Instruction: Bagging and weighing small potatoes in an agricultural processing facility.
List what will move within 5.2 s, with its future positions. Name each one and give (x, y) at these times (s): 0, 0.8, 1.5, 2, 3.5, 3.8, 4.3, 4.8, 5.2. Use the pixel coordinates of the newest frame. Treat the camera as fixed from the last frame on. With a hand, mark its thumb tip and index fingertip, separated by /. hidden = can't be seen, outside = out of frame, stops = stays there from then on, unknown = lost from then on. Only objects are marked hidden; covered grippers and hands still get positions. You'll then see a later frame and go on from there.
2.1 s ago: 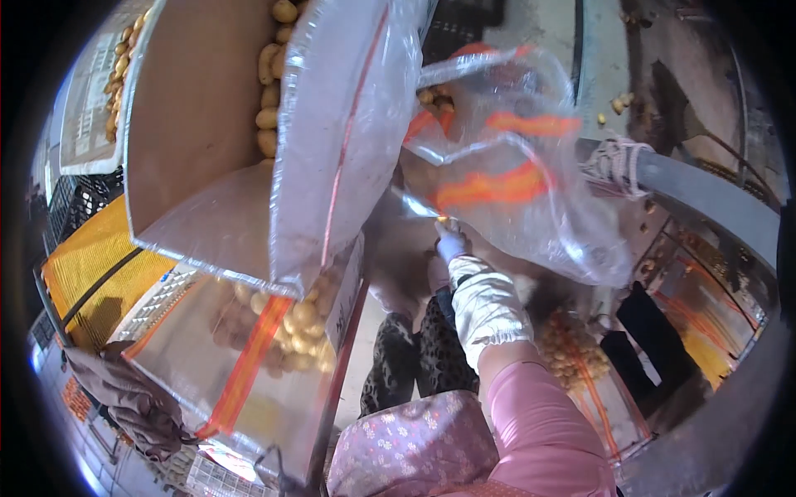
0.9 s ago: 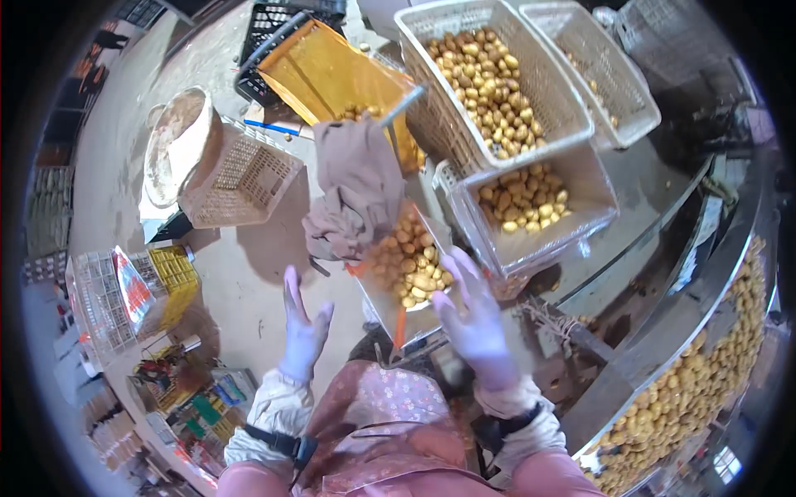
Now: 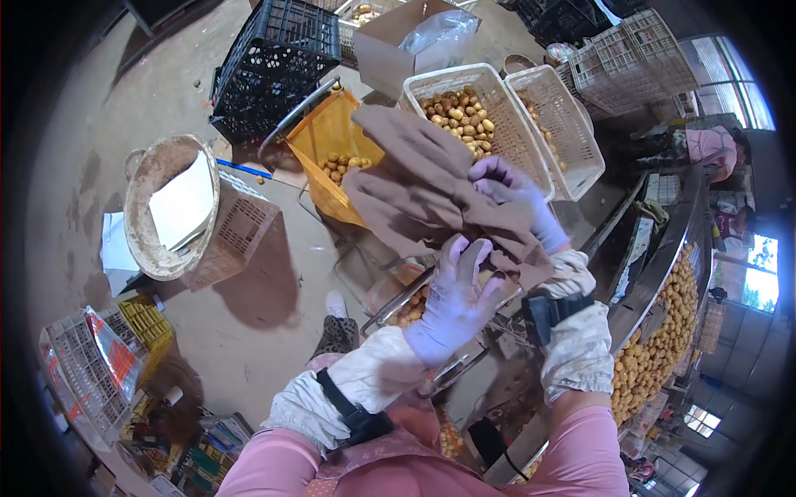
brown cloth garment: (442, 193) (423, 196) stops
full clear orange-striped bag of potatoes: (420, 316) (420, 316) (426, 318) (414, 308) (400, 323) (361, 378) (248, 454) (212, 474) (207, 473)
left hand: (496, 282)/(477, 241) (425, 357)/(413, 351) (438, 395)/(439, 387) (341, 307)/(362, 319) (366, 376)/(367, 380) (335, 417)/(341, 415) outside/(276, 494) outside outside
right hand: (482, 182)/(478, 171) (478, 370)/(481, 351) (459, 307)/(460, 300) (451, 302)/(455, 298) (447, 328)/(450, 322) (406, 387)/(400, 383) (232, 461)/(231, 459) (175, 467)/(179, 468) (171, 471)/(174, 469)

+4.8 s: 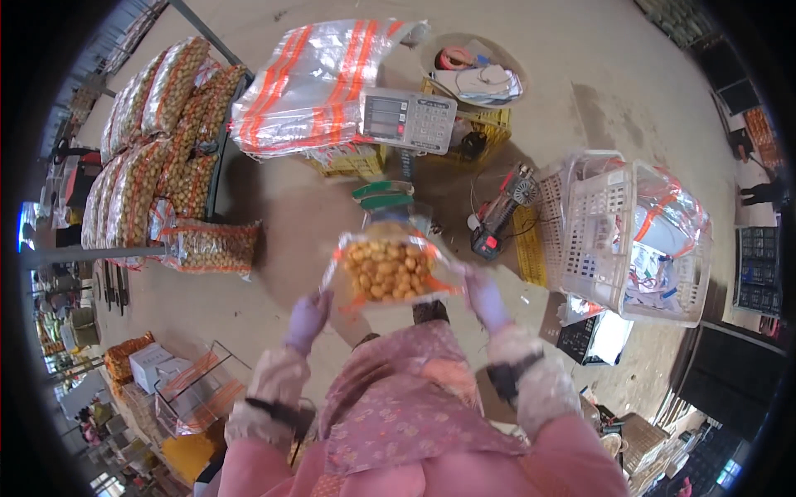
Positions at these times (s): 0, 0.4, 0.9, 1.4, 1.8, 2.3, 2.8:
full clear orange-striped bag of potatoes: (389, 267) (379, 219) (386, 213) stops
left hand: (328, 295)/(325, 306) (314, 223)/(318, 237) (299, 243)/(308, 250) (333, 284)/(336, 280) (435, 371)/(435, 368) (474, 472)/(471, 468) outside
right hand: (465, 278)/(456, 272) (444, 201)/(436, 196) (504, 396)/(504, 392) (403, 473)/(407, 466) outside outside/(344, 493) outside

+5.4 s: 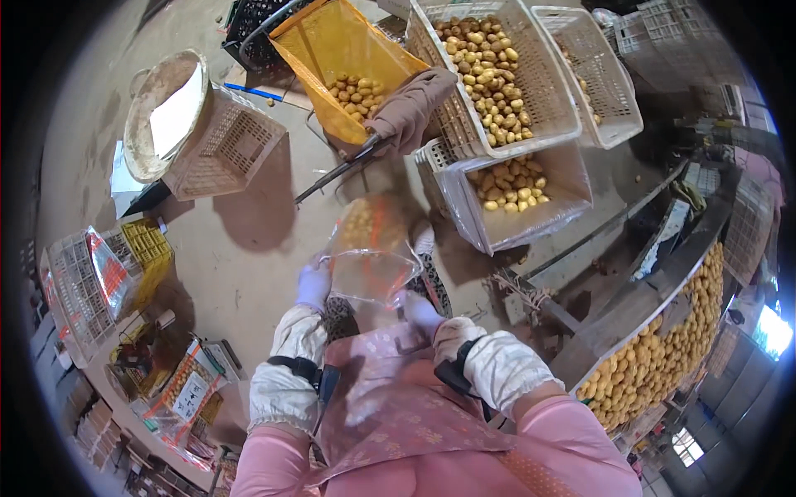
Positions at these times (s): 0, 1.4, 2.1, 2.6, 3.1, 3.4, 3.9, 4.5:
clear orange-striped bag with few potatoes: (371, 248) (395, 220) (383, 202) (382, 202) (384, 206) (397, 211) (421, 237) (428, 249)
left hand: (326, 256)/(327, 253) (332, 247)/(330, 246) (321, 212)/(313, 215) (321, 210)/(316, 205) (330, 211)/(324, 208) (361, 255)/(360, 260) (394, 305)/(393, 308) (406, 314)/(414, 318)
right hand: (399, 295)/(391, 299) (443, 166)/(434, 158) (430, 147)/(441, 146) (423, 140)/(419, 129) (426, 169)/(429, 155) (437, 209)/(447, 203) (477, 253)/(487, 263) (482, 273)/(480, 282)

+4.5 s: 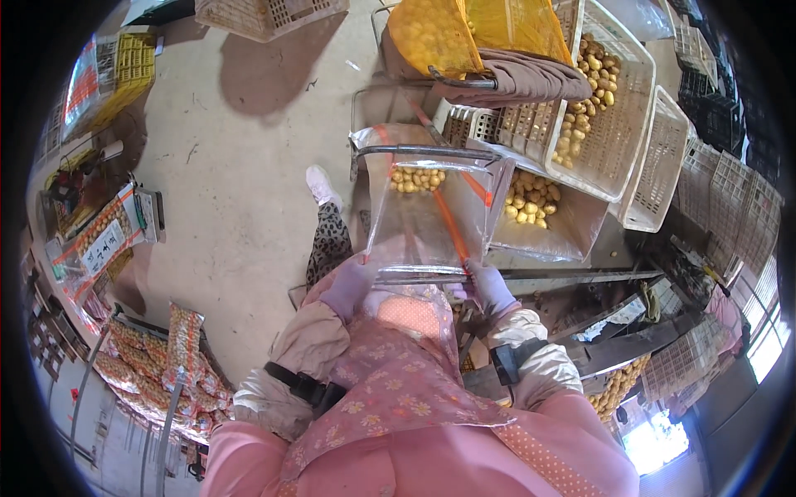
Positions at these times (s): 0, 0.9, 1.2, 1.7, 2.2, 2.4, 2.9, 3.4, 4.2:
clear orange-striped bag with few potatoes: (423, 205) (419, 203) (424, 201) (386, 218) (102, 367) stops
left hand: (373, 263)/(380, 270) (368, 264)/(365, 258) (371, 255)/(371, 258) (348, 261)/(349, 252) (186, 297)/(186, 290) (172, 325)/(175, 319) (127, 312)/(131, 307) (82, 269)/(83, 267) (87, 261)/(87, 255)
right hand: (466, 261)/(458, 267) (463, 256)/(452, 262) (464, 251)/(456, 260) (476, 247)/(471, 256) (298, 276)/(303, 259) (189, 215)/(197, 203) (59, 274)/(57, 269) (89, 259)/(92, 251) (82, 259)/(84, 255)

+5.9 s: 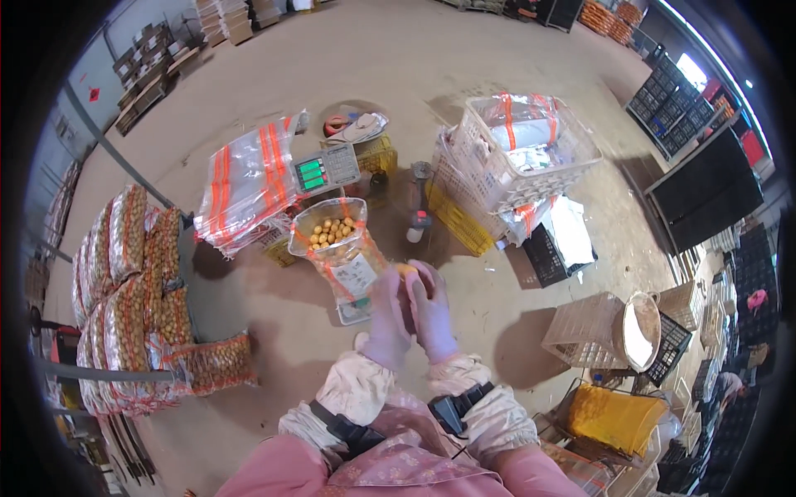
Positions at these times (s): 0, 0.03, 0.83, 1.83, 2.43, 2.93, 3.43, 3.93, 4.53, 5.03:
handful of small potatoes: (405, 273) (395, 267) (313, 199) (315, 190) (403, 222) (599, 408) outside hidden hidden hidden
white printed paper label: hidden hidden hidden hidden hidden hidden hidden hidden (651, 347) (640, 335)
left hand: (387, 274)/(405, 271) (377, 267)/(394, 262) (300, 202)/(309, 197) (301, 191)/(313, 185) (390, 220)/(399, 215) (597, 421)/(603, 403) outside/(624, 496) (603, 464)/(599, 468) (506, 387)/(505, 394) (410, 420)/(404, 414)
right hand: (412, 278)/(415, 267) (402, 270)/(406, 259) (322, 202)/(325, 197) (320, 194)/(324, 186) (408, 228)/(417, 219) (597, 415)/(602, 410) outside outside (621, 395)/(619, 393) (625, 359)/(632, 350)

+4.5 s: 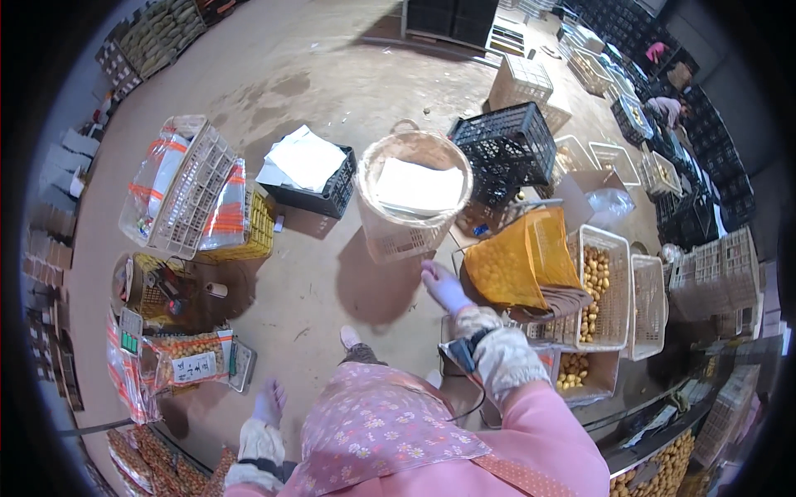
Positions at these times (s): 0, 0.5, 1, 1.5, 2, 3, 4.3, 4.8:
white printed paper label: (419, 186) (415, 179) (374, 168) (340, 245) (541, 396) (513, 349) (500, 346) (497, 341)
left hand: (274, 377)/(276, 384) (260, 441)/(258, 437) (323, 282)/(327, 276) (350, 274)/(376, 276) (328, 332)/(328, 340) (359, 387)/(360, 390) (353, 402)/(354, 403) (355, 404)/(356, 406)
right hand: (429, 273)/(430, 269) (441, 211)/(445, 193) (424, 182)/(420, 184) (394, 309)/(388, 304) (543, 429)/(546, 414) (505, 374)/(507, 376) (498, 355)/(498, 358) (501, 355)/(502, 358)

